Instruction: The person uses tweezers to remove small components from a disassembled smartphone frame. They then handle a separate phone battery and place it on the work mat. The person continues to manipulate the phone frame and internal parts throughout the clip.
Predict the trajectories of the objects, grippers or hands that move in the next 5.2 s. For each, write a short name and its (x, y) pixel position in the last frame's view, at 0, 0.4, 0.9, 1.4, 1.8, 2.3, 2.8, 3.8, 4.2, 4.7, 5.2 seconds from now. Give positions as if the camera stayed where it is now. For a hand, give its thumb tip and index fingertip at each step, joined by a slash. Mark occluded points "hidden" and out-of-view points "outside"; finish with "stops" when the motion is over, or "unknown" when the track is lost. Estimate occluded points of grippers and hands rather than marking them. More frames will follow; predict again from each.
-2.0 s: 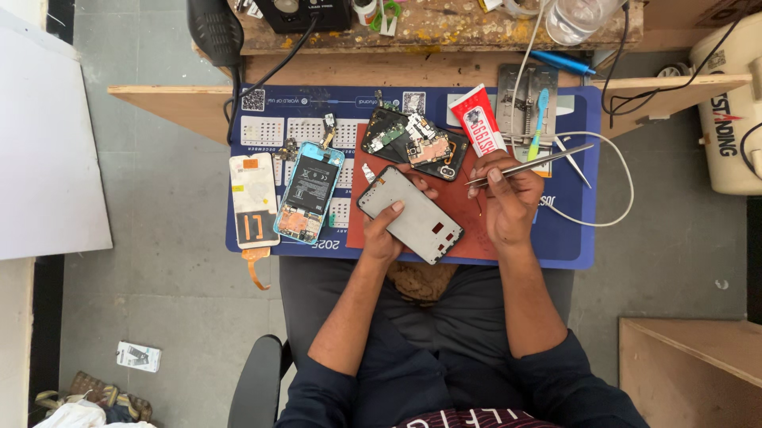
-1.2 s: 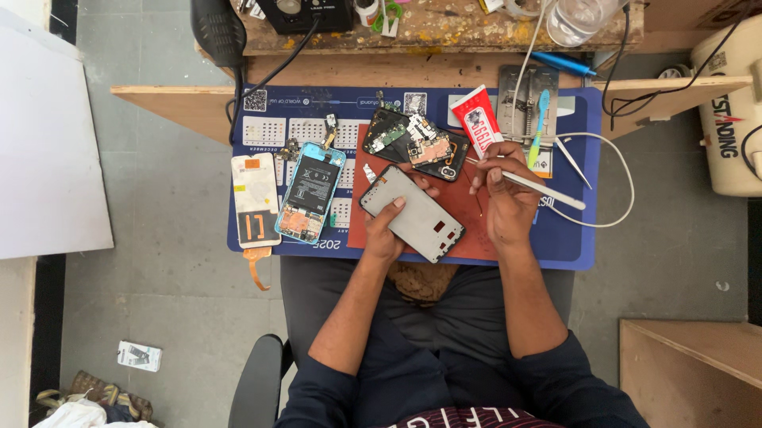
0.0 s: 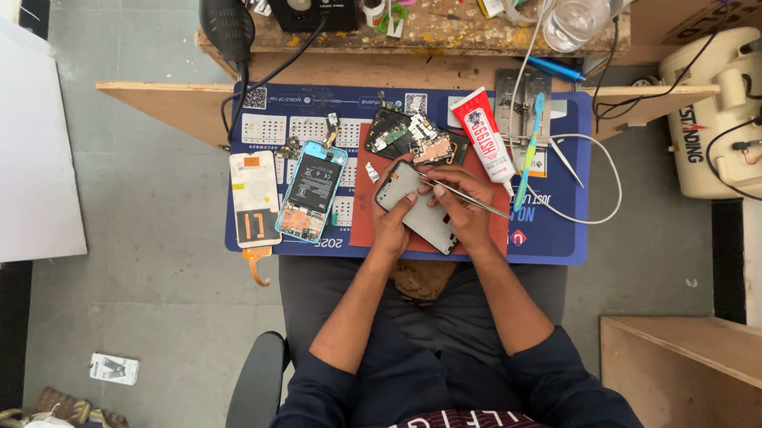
grey phone frame: (419, 208) (421, 207) (421, 206) (419, 208) (419, 208) (419, 209) (420, 208) (402, 213) (407, 206) (429, 203) (418, 194)
long metal tweezers: (464, 196) (465, 192) (464, 190) (464, 190) (463, 190) (463, 191) (463, 191) (472, 159) (458, 131) (437, 95) (437, 95)
left hand: (416, 193)/(409, 156) (419, 189)/(410, 150) (419, 189)/(408, 151) (418, 193)/(407, 155) (417, 195)/(408, 156) (417, 195)/(406, 157) (416, 192)/(406, 156) (389, 206)/(368, 170) (389, 198)/(378, 164) (410, 185)/(397, 150) (392, 183)/(373, 147)
right hand: (434, 182)/(426, 169) (432, 174)/(424, 162) (432, 175)/(422, 164) (433, 178)/(424, 167) (433, 177)/(424, 167) (432, 179)/(423, 168) (433, 179)/(424, 169) (471, 174)/(485, 171) (471, 150)/(471, 136) (436, 142)/(432, 125) (412, 213)/(402, 163)

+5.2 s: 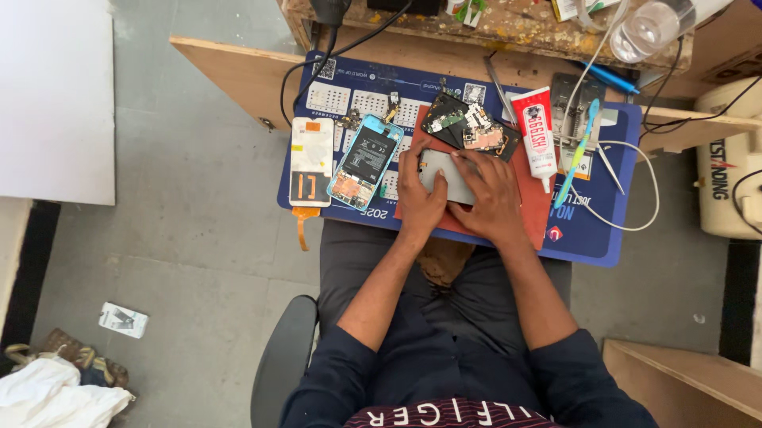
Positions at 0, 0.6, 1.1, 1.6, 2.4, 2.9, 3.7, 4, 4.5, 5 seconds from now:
grey phone frame: (462, 181) (465, 186) (461, 190) (463, 192) stops
blue phone body with battery: (366, 163) (366, 163) (366, 163) (366, 163) (365, 163) (375, 187) (374, 183) stops
left hand: (439, 166)/(428, 129) (440, 178)/(436, 144) (438, 203)/(427, 161) (381, 177)/(354, 143) (361, 172)/(344, 156) (373, 190)/(346, 192) (383, 194)/(353, 141) (382, 191)/(378, 142) stops
right hand: (450, 200)/(451, 149) (447, 205)/(455, 158) (445, 214)/(455, 170) (442, 219)/(454, 172) stops

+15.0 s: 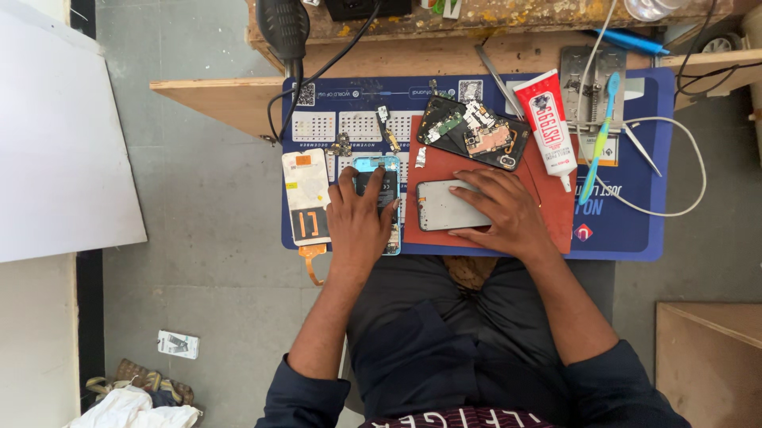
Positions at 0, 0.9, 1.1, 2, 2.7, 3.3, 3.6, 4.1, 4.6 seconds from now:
blue phone body with battery: (377, 206) (380, 207) (380, 206) (389, 205) (397, 208) (395, 188) stops
small flex cable with sensor: (392, 140) (392, 140) (393, 140) (423, 160) (425, 189) (428, 195) (429, 197) stops
left hand: (397, 202)/(379, 170) (395, 203)/(357, 182) (397, 202)/(361, 184) (384, 198)/(377, 161) (396, 199)/(425, 175) (392, 216)/(417, 187) (407, 211)/(408, 198) (412, 209)/(408, 209) (409, 211)/(405, 212)
right hand: (452, 233)/(454, 187) (420, 167)/(428, 152) (385, 149)/(400, 139) (424, 151)/(418, 136) (441, 197)/(429, 193) (438, 209)/(431, 199) (433, 207)/(427, 198) (430, 217)/(420, 195) (426, 215)/(417, 196)

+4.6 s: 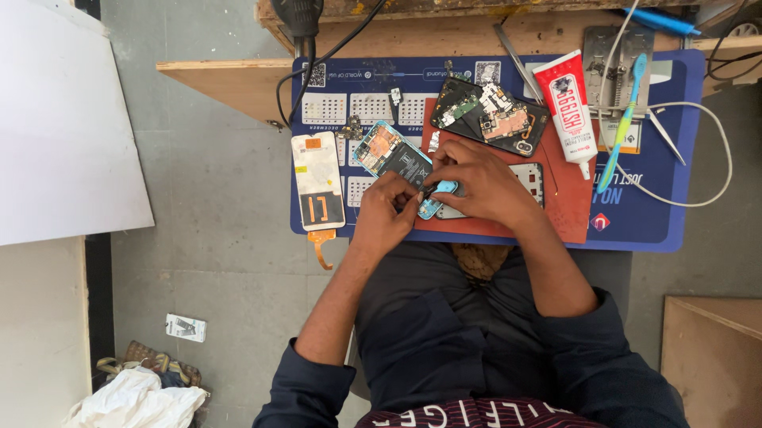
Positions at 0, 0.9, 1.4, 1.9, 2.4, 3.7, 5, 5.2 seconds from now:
small flex cable with sensor: (441, 188) (440, 190) (439, 190) (438, 195) (439, 195) (429, 207) stops
left hand: (419, 198)/(414, 199) (417, 199)/(417, 198) (419, 200)/(418, 199) (420, 202)/(419, 199) (420, 201)/(419, 198) (418, 217)/(422, 196) (429, 215)/(422, 206) (431, 217)/(421, 206)
right hand: (436, 202)/(428, 182) (434, 201)/(429, 188) (435, 202)/(429, 191) (436, 206)/(437, 196) (434, 207)/(436, 195) (443, 213)/(439, 206) (441, 204)/(442, 193) (442, 205)/(442, 192)

